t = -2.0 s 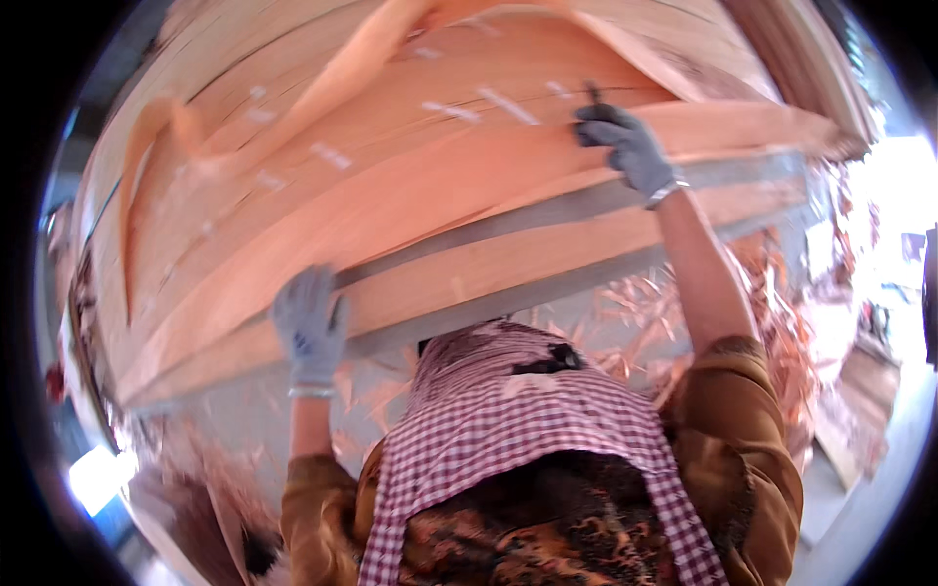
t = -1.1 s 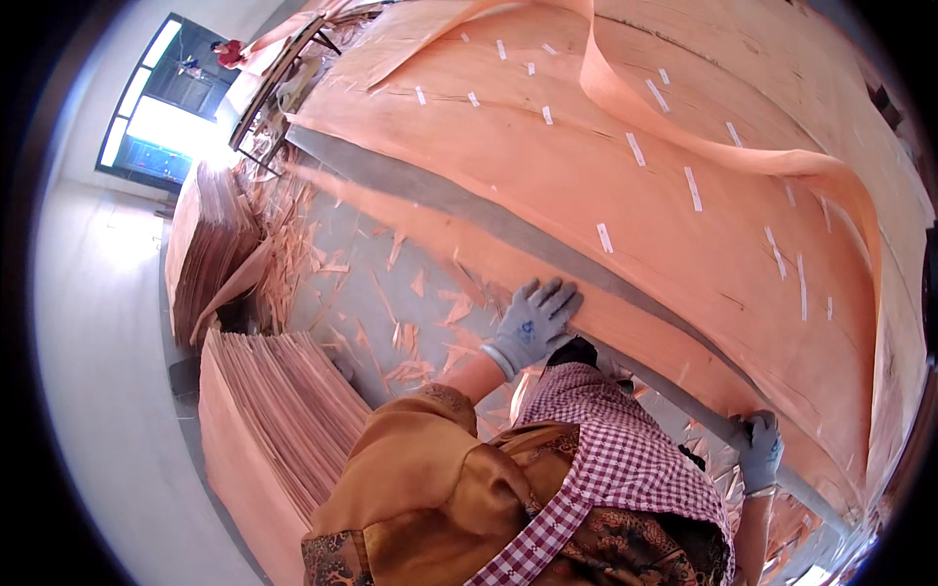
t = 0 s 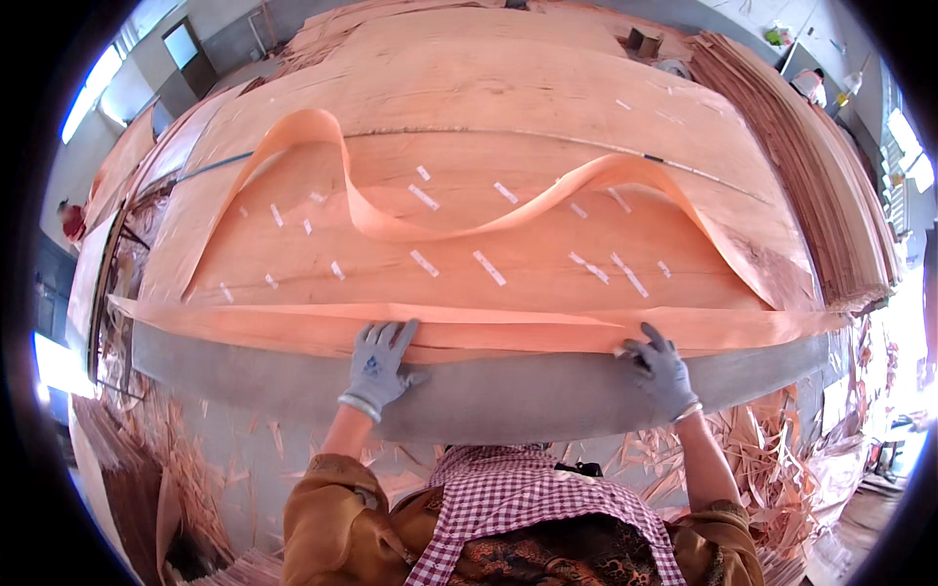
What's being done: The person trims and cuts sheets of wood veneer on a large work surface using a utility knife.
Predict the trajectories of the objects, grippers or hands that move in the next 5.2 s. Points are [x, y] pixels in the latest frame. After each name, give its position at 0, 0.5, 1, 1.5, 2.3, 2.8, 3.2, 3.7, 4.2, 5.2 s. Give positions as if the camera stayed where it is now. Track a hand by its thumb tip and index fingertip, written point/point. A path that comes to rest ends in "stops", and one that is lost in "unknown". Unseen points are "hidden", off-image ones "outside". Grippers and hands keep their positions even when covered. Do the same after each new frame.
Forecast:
black utility knife: [632, 355] [643, 329] [645, 388] [623, 494] [721, 391] [801, 211] [536, 345] [609, 318] [650, 353] [795, 342]
large taped veneer sheet: [476, 176] [461, 190] [482, 178] [458, 281] [507, 211] stops
long curled veneer strip with knots: [462, 233] [462, 233] [462, 233] [462, 233] [544, 360] [516, 131] [475, 295] [506, 281] [506, 281] [515, 300]
left hand: [423, 372]/[411, 321] [338, 343]/[341, 308] [324, 378]/[328, 358] [362, 507]/[364, 476] [339, 345]/[345, 332] [216, 182]/[224, 156] [229, 291]/[232, 268] [494, 218]/[500, 198] [419, 169]/[416, 147] [478, 325]/[487, 271]
right hand: [640, 374]/[633, 346] [656, 333]/[655, 322] [655, 395]/[655, 381] [631, 498]/[633, 489] [700, 398]/[708, 383] [771, 232]/[773, 207] [531, 358]/[524, 335] [606, 345]/[582, 319] [639, 371]/[621, 359] [776, 348]/[787, 327]

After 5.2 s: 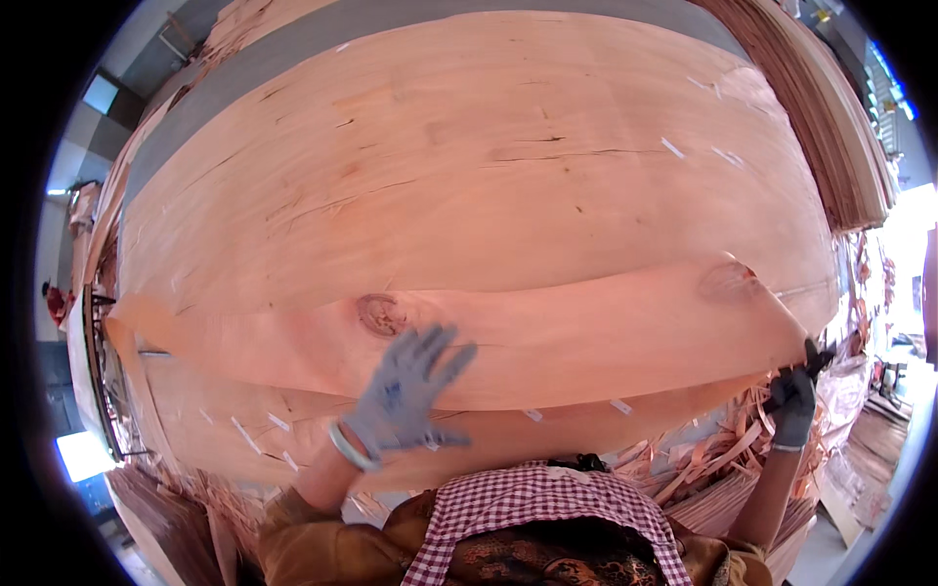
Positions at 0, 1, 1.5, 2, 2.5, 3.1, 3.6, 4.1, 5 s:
black utility knife: [815, 362] [514, 247] [626, 265] [698, 95] [631, 165] [527, 158] [511, 181] [528, 182] [682, 172]
long curled veneer strip with knots: [498, 344] [383, 219] [380, 207] [406, 84] [353, 143] [352, 163] [363, 174] stops
left hand: [462, 410]/[456, 340] [289, 307]/[254, 247] [367, 256]/[373, 227] [308, 98]/[304, 86] [365, 181]/[373, 164] [401, 190]/[401, 173] [401, 197]/[400, 172] [514, 178]/[500, 143] [526, 190]/[529, 163]
right hand: [796, 370]/[808, 338] [513, 273]/[503, 248] [630, 278]/[627, 247] [699, 110]/[696, 90] [639, 172]/[639, 165] [550, 168]/[557, 169] [528, 187]/[538, 186] [548, 190]/[552, 187] [694, 176]/[699, 174]

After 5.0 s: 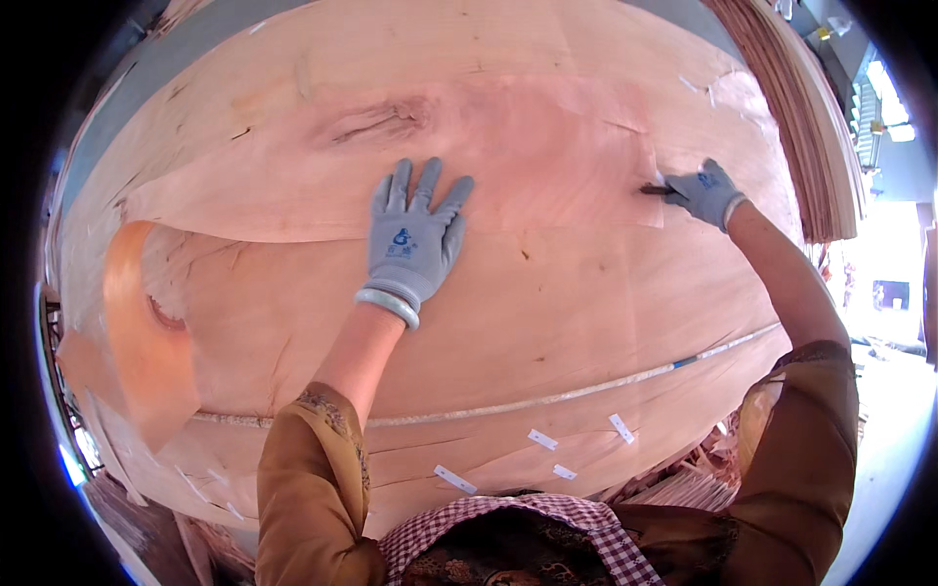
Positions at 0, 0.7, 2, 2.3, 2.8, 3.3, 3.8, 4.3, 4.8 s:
black utility knife: [658, 190] [355, 171] [605, 209] [564, 216] [502, 184] [508, 258] [504, 200] [509, 198] [500, 190]
long curled veneer strip with knots: [293, 176] [293, 176] [293, 176] [312, 165] [303, 164] [282, 166] [266, 179] [216, 87] [116, 179]
leaf-shaped veneer patch: hidden hidden hidden hidden hidden hidden hidden [443, 182] [468, 181]
left hand: [459, 217]/[465, 180] [467, 213]/[470, 179] [452, 226]/[446, 168] [433, 204]/[434, 181] [431, 196]/[437, 182] [445, 157]/[435, 173] [426, 211]/[425, 151] [156, 131]/[152, 136] [374, 226]/[356, 185]
right hand: [672, 198]/[678, 195] [403, 156]/[396, 154] [611, 223]/[612, 204] [578, 226]/[576, 202] [532, 186]/[533, 173] [531, 246]/[528, 242] [534, 206]/[519, 193] [514, 211]/[512, 193] [510, 204]/[513, 186]

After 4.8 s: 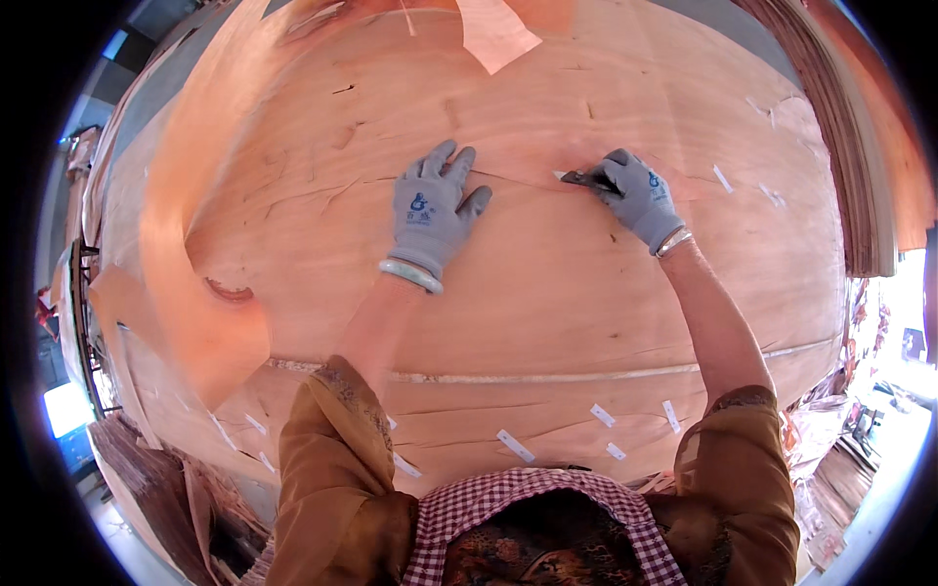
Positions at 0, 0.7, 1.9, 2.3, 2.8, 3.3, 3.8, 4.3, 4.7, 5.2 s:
black utility knife: [585, 179] [598, 281] [583, 187] [538, 178] [794, 284] [578, 142] [570, 134] [676, 136] [719, 261] [651, 232]
leaf-shaped veneer patch: [564, 164] [528, 269] [544, 278] [544, 278] [544, 278] [544, 278] [544, 278] [544, 278] [544, 278] [562, 277]
narrow tapered veneer scrap: hidden hidden [613, 415] [551, 359] stops
curved veneer sliver: hidden hidden [561, 147] [561, 147] [561, 147] [537, 149] [521, 138] [606, 122] hidden hidden
left hand: [472, 194]/[459, 155] [430, 182]/[414, 152] [451, 183]/[438, 160] [434, 182]/[434, 160] [445, 183]/[442, 158] [428, 189]/[426, 153] [434, 181]/[421, 151] [431, 186]/[422, 159] [426, 182]/[411, 154] [424, 188]/[407, 164]
right hand: [593, 192]/[597, 177] [609, 260]/[608, 246] [589, 204]/[583, 195] [572, 171]/[563, 158] [799, 299]/[803, 300] [592, 164]/[591, 148] [604, 142]/[600, 133] [699, 155]/[700, 148] [720, 280]/[720, 265] [638, 267]/[643, 234]

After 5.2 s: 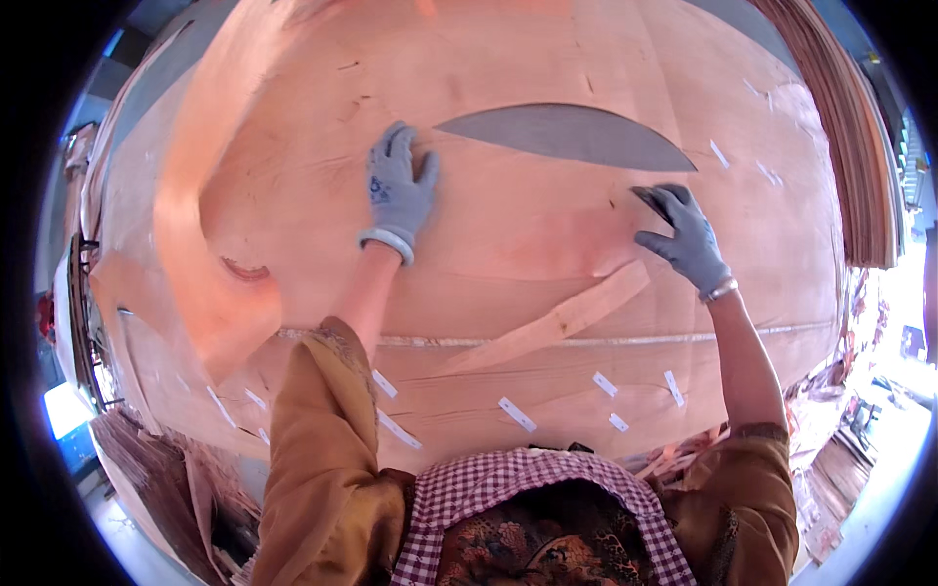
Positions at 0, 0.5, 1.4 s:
black utility knife: [652, 204] [670, 167] [638, 115]
leaf-shaped veneer patch: [564, 239] [561, 170] [580, 129]
left hand: [427, 158]/[411, 135] [404, 158]/[403, 134] [440, 160]/[438, 130]
right hand: [640, 237]/[644, 205] [658, 185]/[655, 169] [643, 134]/[644, 123]

